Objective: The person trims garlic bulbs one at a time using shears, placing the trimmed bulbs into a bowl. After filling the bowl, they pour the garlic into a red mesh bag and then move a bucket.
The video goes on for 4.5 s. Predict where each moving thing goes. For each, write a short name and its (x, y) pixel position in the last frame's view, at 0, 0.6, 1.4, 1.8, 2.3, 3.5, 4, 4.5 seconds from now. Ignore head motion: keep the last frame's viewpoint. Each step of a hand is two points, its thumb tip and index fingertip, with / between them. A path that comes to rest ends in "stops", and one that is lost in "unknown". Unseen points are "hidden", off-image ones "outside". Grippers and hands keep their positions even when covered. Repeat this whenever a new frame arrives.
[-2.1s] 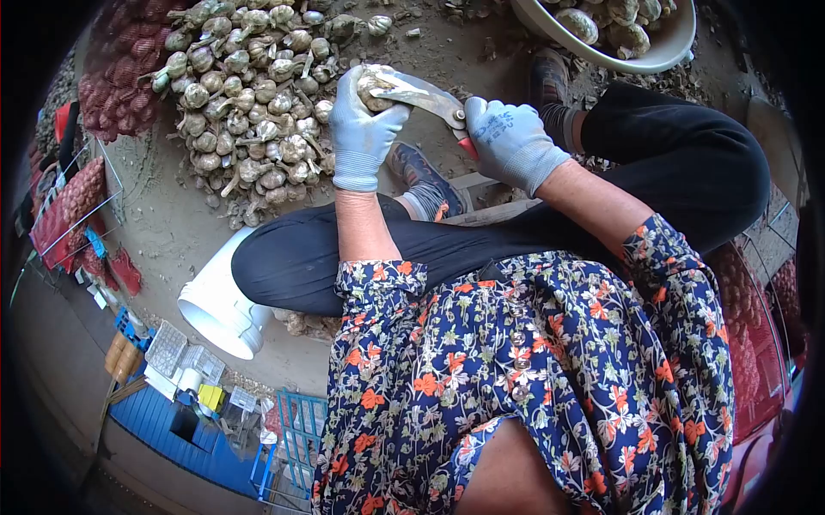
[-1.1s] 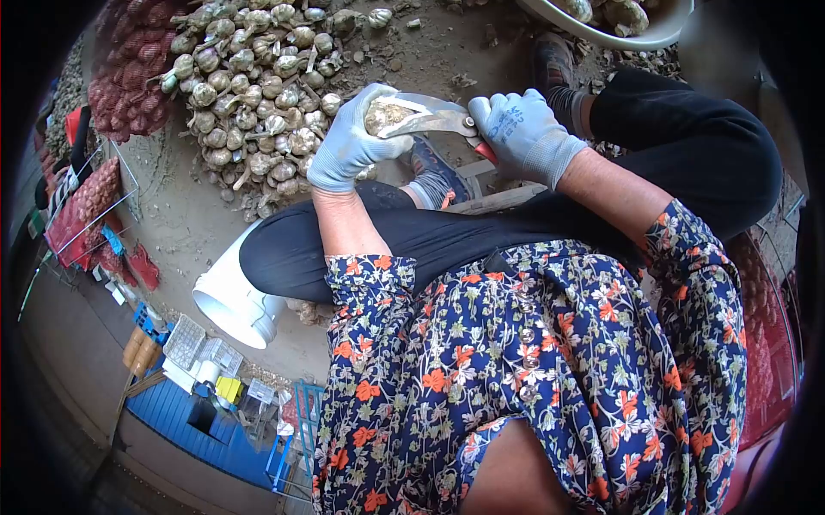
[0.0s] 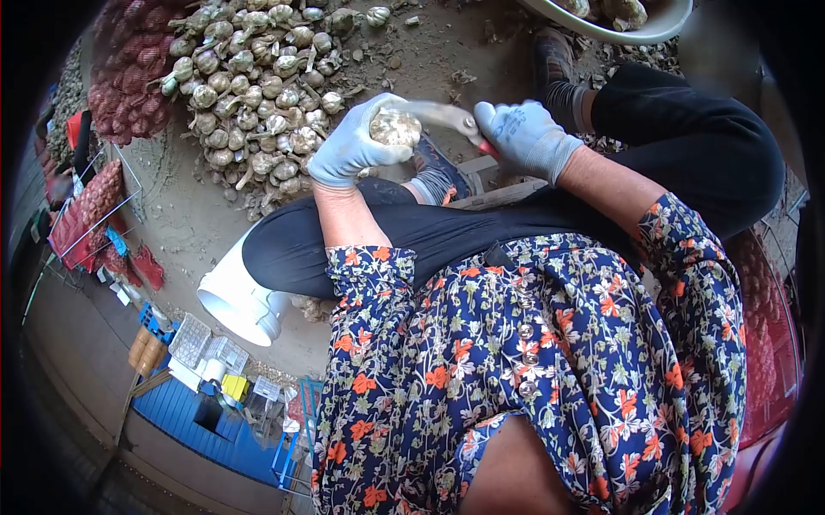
red-handled shears: (467, 124) (522, 168) (499, 99) (470, 81) (457, 56) (446, 72) (479, 69) (477, 105)
garlic bulb: (394, 127) outside hidden hidden hidden hidden hidden hidden
garlic bulb: hidden hidden hidden (329, 47) (332, 37) (370, 36) hidden hidden
left hand: (412, 152)/(414, 114) outside (332, 51)/(321, 41) (327, 44)/(324, 31) (376, 46)/(324, 13) (397, 38)/(366, 23) unknown
right hand: (487, 148)/(493, 124) (477, 127)/(478, 113) (480, 108)/(500, 106) (477, 103)/(483, 94) (469, 86)/(482, 54) (441, 105)/(464, 88) (483, 97)/(467, 87) (466, 134)/(483, 135)

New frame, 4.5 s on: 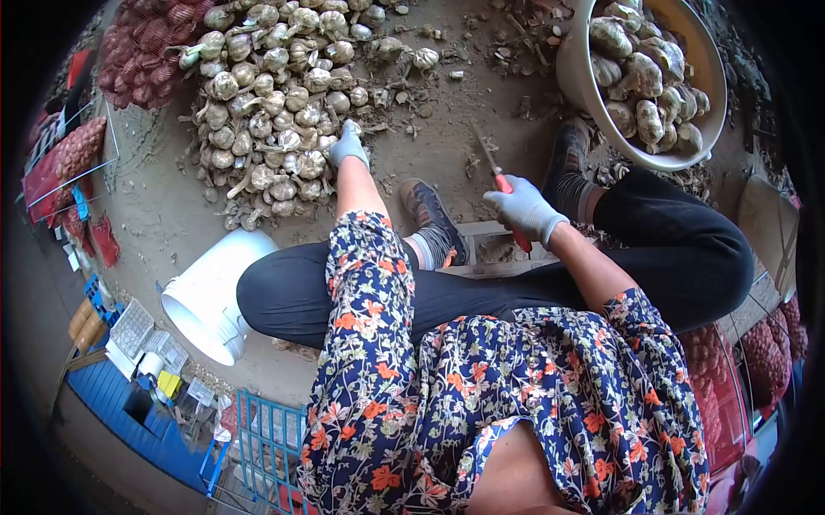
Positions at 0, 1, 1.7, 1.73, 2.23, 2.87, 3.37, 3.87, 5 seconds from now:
red-handled shears: (498, 173) (506, 133) (496, 147) (494, 145) (465, 150) (462, 154) (491, 147) (490, 152) hidden
garlic bulb: hidden (435, 119) (366, 130) (353, 131) (346, 128) (402, 146) (645, 63) hidden hidden
left hand: (349, 122)/(349, 135) (449, 129)/(436, 99) (367, 139)/(360, 111) (364, 142)/(351, 111) (385, 135)/(343, 102) (424, 163)/(401, 125) (658, 75)/(644, 42) (675, 56)/(678, 30) (665, 57)/(683, 38)
right hand: (484, 197)/(495, 199) (480, 141)/(481, 145) (472, 169)/(475, 169) (471, 168)/(475, 167) (472, 177)/(479, 150) (472, 188)/(487, 169) (489, 181)/(491, 165) (481, 178)/(492, 167) (481, 166)/(483, 160)

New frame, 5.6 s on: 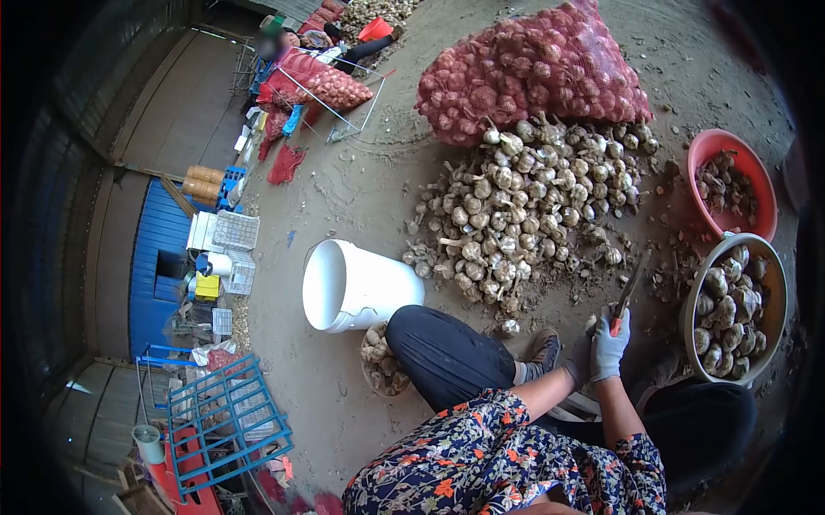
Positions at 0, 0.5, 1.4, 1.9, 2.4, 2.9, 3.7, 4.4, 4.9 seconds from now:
red-handled shears: (620, 310) (632, 308) (596, 319) (593, 318) (592, 326) (593, 327) (591, 329) (624, 330) (623, 341)
garlic bulb: hidden hidden (523, 240) (566, 273) (568, 277) (568, 279) (581, 276) (610, 306) hidden
left hand: (594, 320)/(614, 317) (579, 333)/(577, 335) (528, 243)/(524, 232) (571, 294)/(571, 261) (569, 297)/(572, 258) (574, 300)/(570, 262) (582, 294)/(585, 262) (619, 284)/(619, 289) (741, 311)/(746, 301)
right hand: (603, 312)/(608, 309) (613, 305)/(615, 308) (591, 334)/(600, 323) (586, 342)/(604, 325) (584, 350)/(603, 336) (587, 348)/(604, 338) (579, 345)/(592, 338) (603, 335)/(601, 339) (589, 351)/(582, 345)

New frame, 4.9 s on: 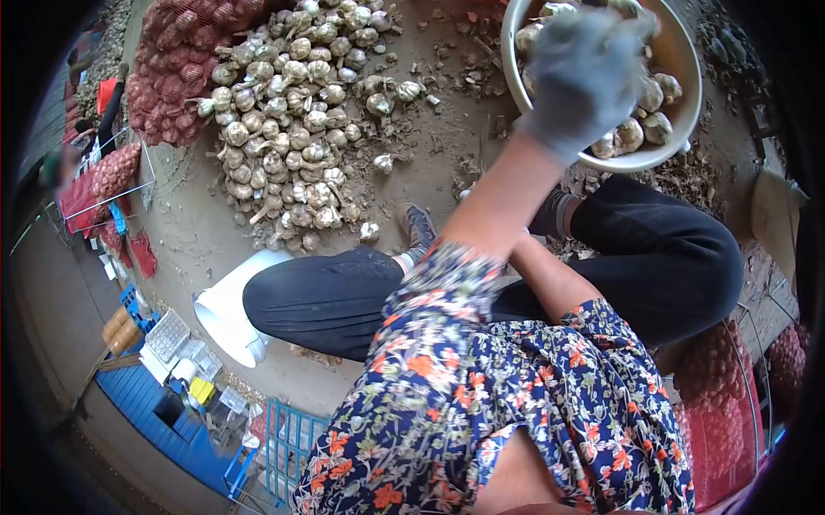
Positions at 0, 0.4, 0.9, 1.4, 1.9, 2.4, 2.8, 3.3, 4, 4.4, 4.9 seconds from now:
red-handled shears: (476, 175) (484, 179) (446, 163) (440, 186) (442, 181) (433, 192) (439, 180) (440, 198) (475, 181) (477, 184) (436, 187)
garlic bulb: (378, 104) (376, 103) (378, 139) (365, 168) (365, 165) (365, 168) (375, 170) (374, 169) hidden hidden hidden
left hand: (616, 64)/(617, 48) (389, 106)/(367, 112) (394, 157)/(377, 118) (390, 184)/(365, 143) (389, 179)/(360, 142) (383, 183)/(355, 146) (396, 183)/(367, 147) (363, 176)/(382, 146) (627, 60)/(613, 31) (300, 138)/(283, 135) (320, 144)/(306, 136)
right hand: (455, 200)/(444, 197) (467, 196)/(471, 200) (457, 190)/(466, 166) (446, 215)/(461, 189) (450, 217)/(463, 197) (445, 222)/(454, 196) (442, 212)/(460, 195) (431, 230)/(442, 204) (456, 201)/(458, 209) (458, 205)/(465, 209) (440, 215)/(452, 198)

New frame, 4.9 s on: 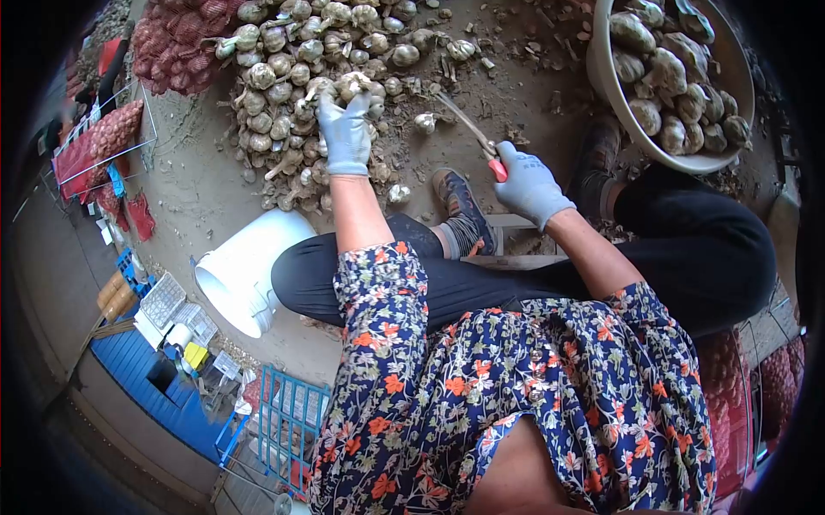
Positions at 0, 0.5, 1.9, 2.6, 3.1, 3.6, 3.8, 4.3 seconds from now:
red-handled shears: (489, 148) (487, 137) (504, 157) (505, 137) (533, 141) (540, 146) (543, 147) (523, 143)
garlic bulb: (352, 89) (411, 93) (456, 124) (463, 69) (565, 41) hidden hidden hidden
left hand: (369, 88)/(351, 78) (438, 105)/(422, 85) (465, 143)/(462, 116) (473, 90)/(449, 44) (587, 71)/(575, 43) unknown
right hand: (492, 178)/(503, 162) (489, 166)/(502, 152) (512, 187)/(522, 172) (495, 164)/(513, 144) (524, 150)/(523, 162) (495, 154)/(484, 168) (527, 165)/(526, 164) (511, 163)/(523, 161)

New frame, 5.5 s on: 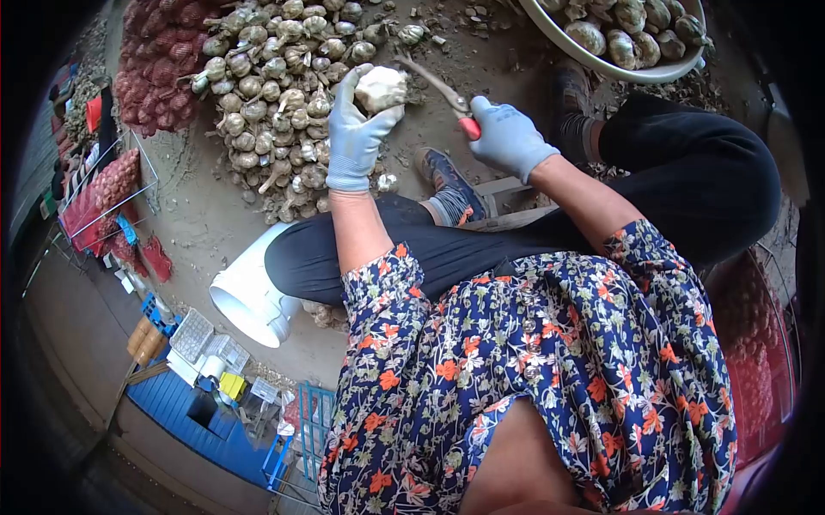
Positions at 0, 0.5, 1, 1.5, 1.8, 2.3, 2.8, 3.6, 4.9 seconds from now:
red-handled shears: (462, 107) (451, 122) (494, 112) (499, 92) (494, 95) (454, 92) (438, 98) (453, 102) (471, 101)
garlic bulb: (380, 90) (384, 89) outside hidden hidden hidden hidden hidden hidden
garlic bulb: hidden hidden hidden hidden hidden (290, 73) (347, 84) (382, 84) (378, 77)
left hand: (404, 108)/(374, 69) (389, 101)/(374, 61) outside (299, 15)/(282, 5) (299, 36)/(291, 29) (314, 74)/(277, 58) (387, 96)/(326, 69) (406, 101)/(369, 68) (411, 85)/(372, 59)
right hand: (469, 127)/(482, 118) (445, 153)/(460, 130) (483, 145)/(465, 146) (482, 109)/(484, 109) (481, 116)/(488, 115) (462, 117)/(464, 96) (451, 130)/(461, 94) (460, 128)/(473, 100) (465, 128)/(482, 122)

